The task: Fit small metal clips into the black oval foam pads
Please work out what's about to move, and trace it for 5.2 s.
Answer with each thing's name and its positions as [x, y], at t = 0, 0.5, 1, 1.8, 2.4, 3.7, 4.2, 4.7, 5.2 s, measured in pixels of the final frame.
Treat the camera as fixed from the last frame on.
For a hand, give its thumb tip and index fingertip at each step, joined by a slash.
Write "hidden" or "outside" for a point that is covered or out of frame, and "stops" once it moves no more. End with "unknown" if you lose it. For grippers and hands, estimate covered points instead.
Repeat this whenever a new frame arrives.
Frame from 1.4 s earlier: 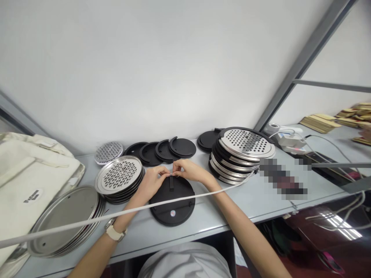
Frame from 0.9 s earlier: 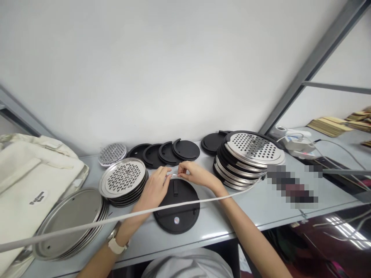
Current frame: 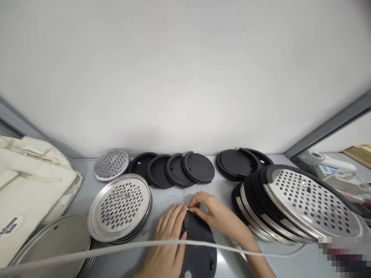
black oval foam pad: [192, 246] [191, 247] [190, 251] [190, 253] [191, 251] [191, 252] [191, 250] [190, 245] [190, 245]

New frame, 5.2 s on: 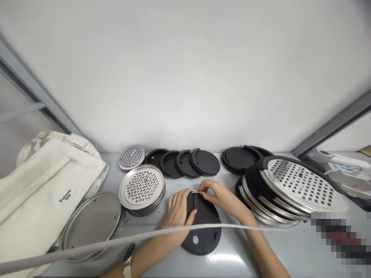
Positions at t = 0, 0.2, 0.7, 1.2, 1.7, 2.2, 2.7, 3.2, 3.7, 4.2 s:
left hand: [192, 210]/[190, 191] [190, 205]/[194, 193] [194, 190]/[197, 193] [193, 192]/[196, 194] [192, 192]/[195, 195] [193, 192]/[195, 196] [193, 192]/[197, 197] stops

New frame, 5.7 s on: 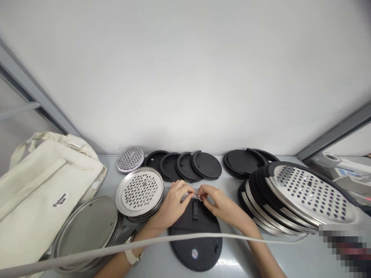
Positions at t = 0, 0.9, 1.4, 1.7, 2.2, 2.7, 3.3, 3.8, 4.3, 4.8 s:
black oval foam pad: [196, 232] [196, 232] [198, 233] [192, 229] [192, 226] stops
left hand: [192, 193]/[195, 195] [190, 192]/[194, 193] [197, 213]/[195, 210] [195, 209]/[194, 208] [193, 204]/[192, 199] [188, 196]/[190, 199] [189, 193]/[191, 197] [192, 197]/[196, 198] [190, 193]/[193, 195] [190, 194]/[192, 199]

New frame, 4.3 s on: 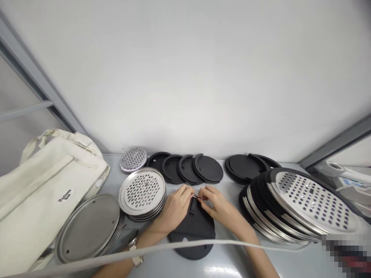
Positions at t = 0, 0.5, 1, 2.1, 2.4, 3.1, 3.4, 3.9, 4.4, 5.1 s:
left hand: [191, 195]/[194, 197] [192, 196]/[193, 201] [191, 197]/[194, 201] [193, 201]/[194, 202] [197, 208]/[195, 201] [193, 206]/[195, 202] stops
right hand: [202, 199]/[201, 202] [202, 198]/[201, 201] [202, 199]/[201, 203] [201, 199]/[200, 204] [202, 199]/[201, 204] [200, 202]/[203, 207] [201, 201]/[204, 209] [199, 202]/[203, 209] [200, 200]/[200, 205] [200, 201]/[199, 205]

